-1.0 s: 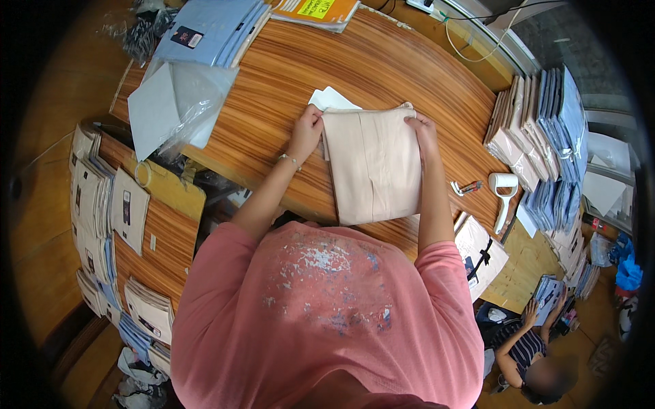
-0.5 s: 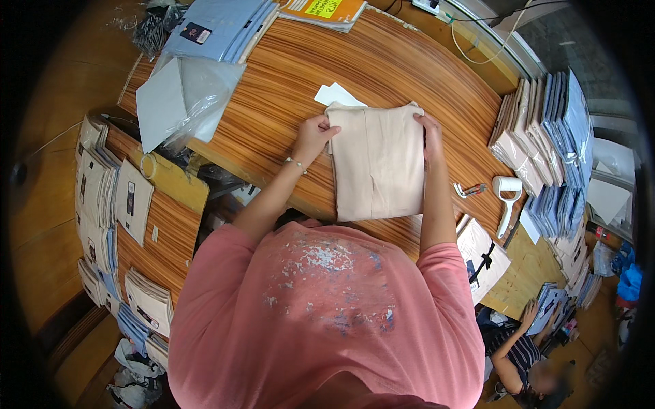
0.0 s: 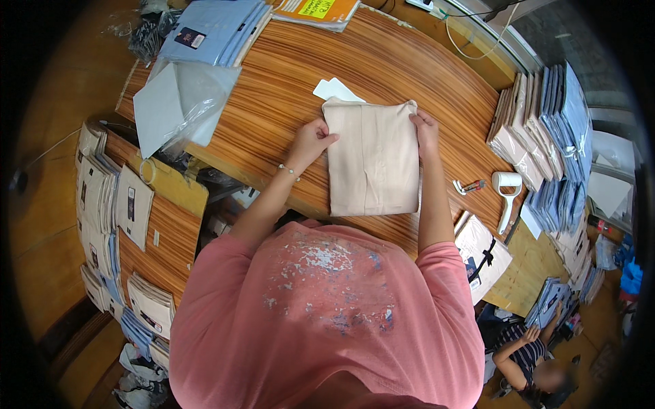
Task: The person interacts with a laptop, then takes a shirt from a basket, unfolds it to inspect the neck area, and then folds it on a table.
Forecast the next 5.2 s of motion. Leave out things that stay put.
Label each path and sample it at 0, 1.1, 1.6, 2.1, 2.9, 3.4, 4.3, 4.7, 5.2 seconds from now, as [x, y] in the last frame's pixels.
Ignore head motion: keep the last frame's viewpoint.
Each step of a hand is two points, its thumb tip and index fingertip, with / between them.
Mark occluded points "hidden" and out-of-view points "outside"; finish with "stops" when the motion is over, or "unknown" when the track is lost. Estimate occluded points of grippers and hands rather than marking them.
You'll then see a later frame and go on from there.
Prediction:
folded beige shirt: [372, 158] [375, 144] [375, 144] [375, 144] [361, 143] [379, 131] [361, 177] stops
white lint roller: [507, 193] [514, 205] [393, 104] [401, 107] [505, 195] stops
left hand: [334, 131]/[325, 132] [381, 180]/[390, 153] [384, 182]/[389, 154] [381, 181]/[386, 153] [330, 112]/[314, 102] [349, 94]/[351, 82] [303, 198]/[302, 189] [302, 206]/[300, 201] [319, 201]/[319, 187]
right hand: [410, 115]/[405, 109] [505, 201]/[508, 201] [395, 107]/[387, 111] [411, 113]/[400, 113] [468, 150]/[477, 149] [437, 117]/[436, 111] [374, 236]/[377, 235] [370, 238]/[372, 233] [385, 234]/[397, 230]

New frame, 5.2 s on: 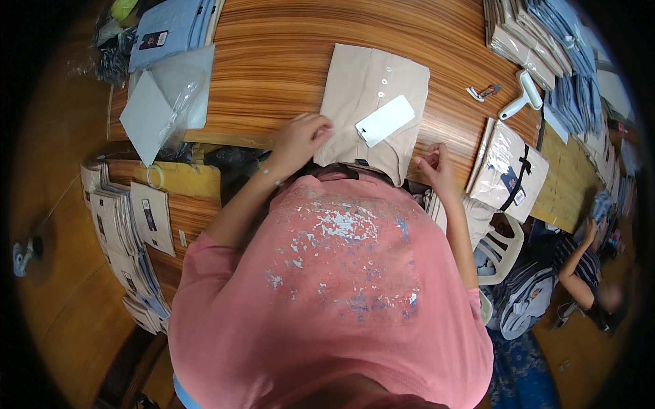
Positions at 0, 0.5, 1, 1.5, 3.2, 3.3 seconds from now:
navy and white hang tag: [385, 121] [382, 110] [393, 108] stops
small thread snips: [488, 91] [488, 91] [488, 91] [482, 76] [466, 88] [463, 87]
left hand: [334, 138]/[329, 125] [366, 123]/[365, 118] [334, 130]/[332, 125] [331, 126]/[328, 124] [303, 150]/[298, 143] [289, 135]/[284, 129]
right hand: [414, 159]/[425, 152] [389, 132]/[392, 122] [430, 99]/[445, 82] [480, 82]/[490, 76] [460, 90]/[472, 89] [462, 90]/[474, 89]

